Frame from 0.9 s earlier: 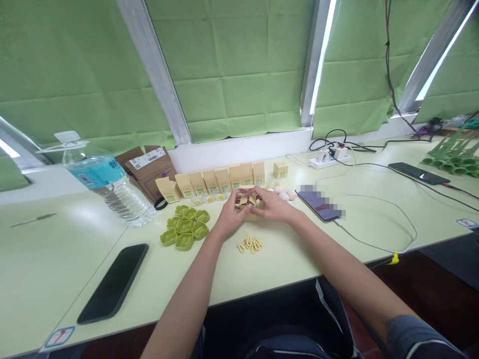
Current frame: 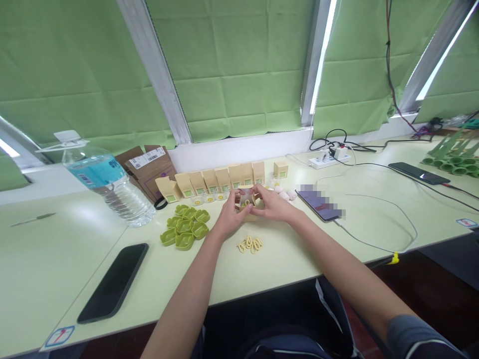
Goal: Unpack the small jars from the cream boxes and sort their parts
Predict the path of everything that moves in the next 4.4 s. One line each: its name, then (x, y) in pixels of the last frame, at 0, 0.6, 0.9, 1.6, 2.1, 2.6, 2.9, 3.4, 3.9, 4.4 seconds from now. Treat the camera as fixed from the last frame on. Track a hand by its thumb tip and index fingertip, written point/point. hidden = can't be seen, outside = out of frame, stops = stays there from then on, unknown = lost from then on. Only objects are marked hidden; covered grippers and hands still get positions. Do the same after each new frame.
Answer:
small cream cardboard box: (245, 205) (246, 204) (246, 201) (249, 200) (244, 199) (240, 197) (240, 197) (240, 197) (246, 198) (247, 198)
small jar with green lid: (246, 200) (248, 202) (250, 202) (251, 200) (251, 199) (254, 195) (262, 193) (262, 204) (258, 209) (257, 208)
left hand: (252, 205)/(246, 195) (253, 209)/(246, 196) (253, 209)/(247, 195) (253, 209)/(254, 196) (252, 207)/(246, 195) (249, 204)/(239, 194) (245, 204)/(237, 192) (245, 202)/(237, 191) (248, 205)/(249, 193) (248, 204)/(251, 192)
right hand: (249, 210)/(250, 197) (254, 197)/(251, 196) (256, 197)/(244, 199) (254, 199)/(248, 198) (255, 194)/(253, 196) (258, 187)/(258, 188) (263, 183)/(264, 186) (253, 206)/(245, 205) (253, 211)/(252, 209) (253, 209)/(254, 209)

